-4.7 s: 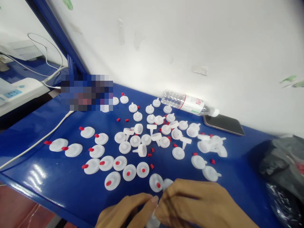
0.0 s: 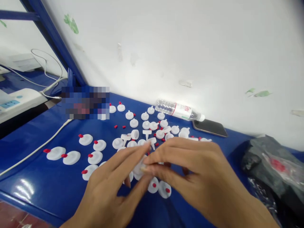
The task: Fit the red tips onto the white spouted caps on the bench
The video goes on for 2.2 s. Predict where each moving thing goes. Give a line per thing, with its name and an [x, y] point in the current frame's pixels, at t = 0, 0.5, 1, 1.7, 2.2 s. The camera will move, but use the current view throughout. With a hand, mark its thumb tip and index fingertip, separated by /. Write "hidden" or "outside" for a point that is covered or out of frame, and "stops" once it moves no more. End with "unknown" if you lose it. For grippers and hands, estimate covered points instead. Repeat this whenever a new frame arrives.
white spouted cap: [140, 168] [120, 152] [137, 152] [139, 164] [130, 156]
small red tip: hidden [157, 145] hidden hidden [141, 145]
left hand: [149, 172]/[147, 147] [131, 153]/[132, 147] [142, 159]/[145, 142] [147, 170]/[151, 143] [137, 163]/[141, 141]
right hand: [150, 161]/[146, 165] [161, 146]/[160, 147] [152, 149]/[152, 152] [150, 153]/[147, 152] [146, 157]/[142, 148]

